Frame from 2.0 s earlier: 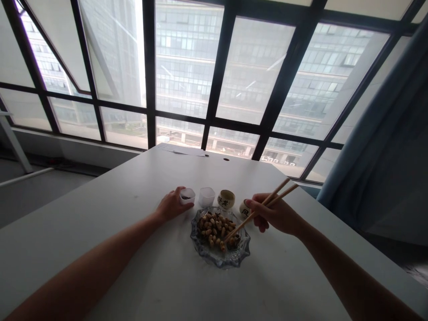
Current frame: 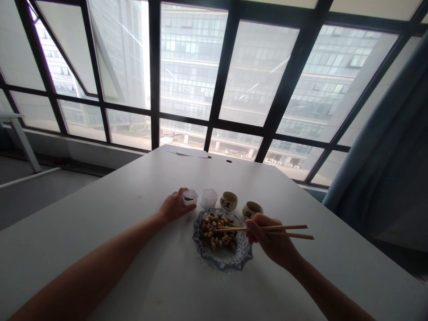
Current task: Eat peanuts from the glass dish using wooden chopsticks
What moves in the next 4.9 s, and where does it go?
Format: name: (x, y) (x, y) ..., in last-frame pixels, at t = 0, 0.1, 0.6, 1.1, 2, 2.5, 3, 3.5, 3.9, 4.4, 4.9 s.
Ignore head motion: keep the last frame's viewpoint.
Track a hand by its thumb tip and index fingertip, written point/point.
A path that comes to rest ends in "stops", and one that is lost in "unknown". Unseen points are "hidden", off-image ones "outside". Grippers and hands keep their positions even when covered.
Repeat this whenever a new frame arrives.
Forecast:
pair of wooden chopsticks: (265, 230) (264, 232) (264, 231) (266, 216) (280, 235) (287, 226) (300, 221) (307, 214) (308, 213) (280, 217) (270, 229)
peanut: hidden hidden hidden (219, 214) (227, 208) (231, 204) (240, 199) (249, 195) (252, 194) (246, 202) hidden
left hand: (194, 206)/(188, 191) (194, 206)/(189, 190) (194, 206)/(189, 191) (194, 206)/(188, 191) (192, 206)/(191, 189) (202, 200)/(194, 181) (213, 202)/(222, 184) (232, 211)/(229, 192) (231, 213)/(237, 197) (232, 213)/(237, 197) (225, 197)/(221, 187)
right hand: (247, 222)/(253, 236) (245, 225)/(251, 239) (247, 220)/(253, 238) (263, 201)/(262, 215) (265, 220)/(262, 233) (273, 211)/(269, 223) (284, 204)/(277, 216) (295, 199)/(286, 210) (297, 197)/(288, 208) (270, 206)/(268, 217) (258, 215)/(261, 234)

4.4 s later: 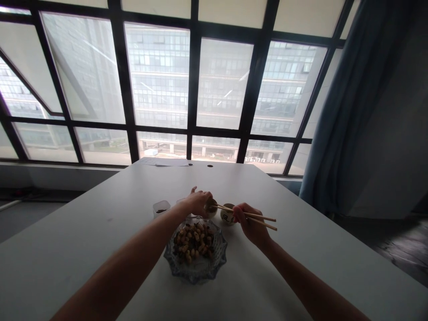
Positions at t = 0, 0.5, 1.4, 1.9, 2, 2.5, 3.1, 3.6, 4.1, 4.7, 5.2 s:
pair of wooden chopsticks: (246, 215) (234, 229) (237, 224) (240, 221) (241, 221) (235, 225) (243, 211) (239, 235) (252, 222) (208, 206) (222, 218)
left hand: (209, 219)/(214, 201) (199, 203)/(196, 194) (170, 214)/(164, 200) (169, 214)/(165, 200) (169, 214)/(165, 200) (169, 215)/(164, 201) (169, 214)/(165, 201) (169, 214)/(164, 200) (166, 215)/(163, 201) (169, 217)/(166, 202) (170, 218)/(168, 204)
right hand: (235, 206)/(237, 216) (221, 218)/(228, 236) (220, 216)/(226, 233) (223, 216)/(231, 232) (224, 214)/(231, 231) (218, 218)/(225, 234) (240, 196)/(241, 208) (225, 235)/(228, 242) (238, 209)/(233, 223) (197, 195)/(197, 211) (212, 201)/(216, 220)

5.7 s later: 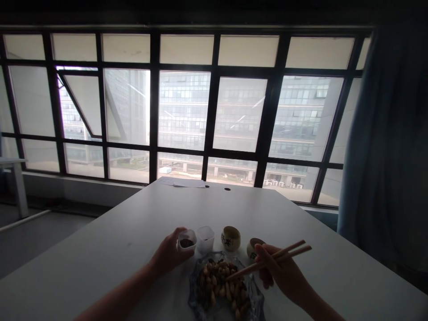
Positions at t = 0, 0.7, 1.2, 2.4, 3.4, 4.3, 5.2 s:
pair of wooden chopsticks: (267, 261) (276, 274) (277, 267) (264, 286) (300, 281) (312, 281) (321, 264)
peanut: hidden hidden hidden hidden (228, 240) (231, 239) (244, 233)
left hand: (190, 250)/(188, 233) (191, 250)/(188, 233) (192, 251)/(188, 232) (193, 252)/(187, 231) (193, 252)/(187, 232) (192, 241)/(183, 217) (216, 242)/(213, 218)
right hand: (255, 245)/(258, 265) (250, 267)/(267, 283) (253, 255)/(266, 277) (240, 271)/(252, 293) (272, 252)/(275, 269) (279, 252)/(281, 273) (295, 239)/(295, 260)

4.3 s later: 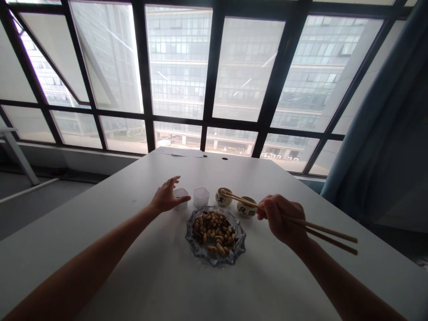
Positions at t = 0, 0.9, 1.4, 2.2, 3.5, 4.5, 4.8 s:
pair of wooden chopsticks: (286, 218) (297, 207) (306, 201) (269, 208) (261, 214) (275, 237) (275, 238)
peanut: (223, 192) (234, 186) (246, 181) (236, 195) hidden hidden hidden
left hand: (190, 198)/(181, 179) (211, 198)/(208, 181) (226, 207)/(229, 191) (224, 207)/(231, 193) (186, 196)/(181, 189) (187, 201)/(180, 186) (187, 201)/(180, 187)
right hand: (264, 200)/(262, 215) (280, 189)/(276, 206) (289, 183)/(285, 200) (255, 196)/(257, 208) (237, 208)/(248, 223) (274, 222)/(268, 234) (272, 221)/(265, 234)

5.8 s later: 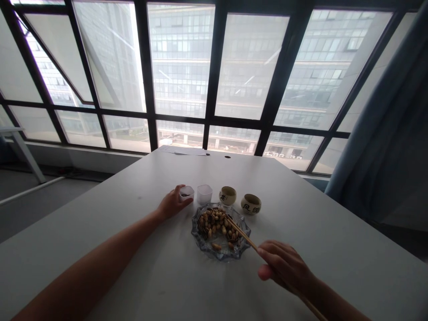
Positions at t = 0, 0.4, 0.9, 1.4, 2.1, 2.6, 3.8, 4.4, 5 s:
pair of wooden chopsticks: (267, 259) (262, 267) (263, 263) (274, 250) (274, 255) (275, 256) (277, 228) (228, 186) (257, 200)
right hand: (258, 275)/(255, 260) (255, 290)/(248, 266) (262, 275)/(253, 262) (256, 236)/(257, 253) (251, 240)/(259, 258) (255, 241)/(257, 256) (266, 211)/(258, 223) (216, 178)/(220, 190) (239, 197)/(248, 209)

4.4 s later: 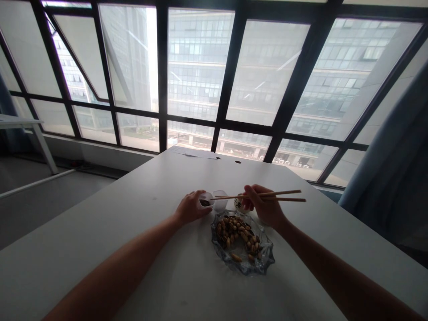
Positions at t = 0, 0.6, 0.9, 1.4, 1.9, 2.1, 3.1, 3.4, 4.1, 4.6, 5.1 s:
pair of wooden chopsticks: (256, 196) (289, 214) (288, 221) (292, 227) (281, 243) (278, 248) (289, 214) (292, 217) (273, 238) (274, 244) (278, 229)
right hand: (245, 187)/(245, 199) (270, 209)/(277, 223) (270, 217)/(278, 230) (272, 219)/(278, 236) (259, 233)/(264, 247) (255, 239)/(260, 248) (287, 199)/(281, 213) (287, 202)/(281, 217) (266, 225)/(275, 240) (259, 233)/(266, 250) (270, 217)/(274, 231)

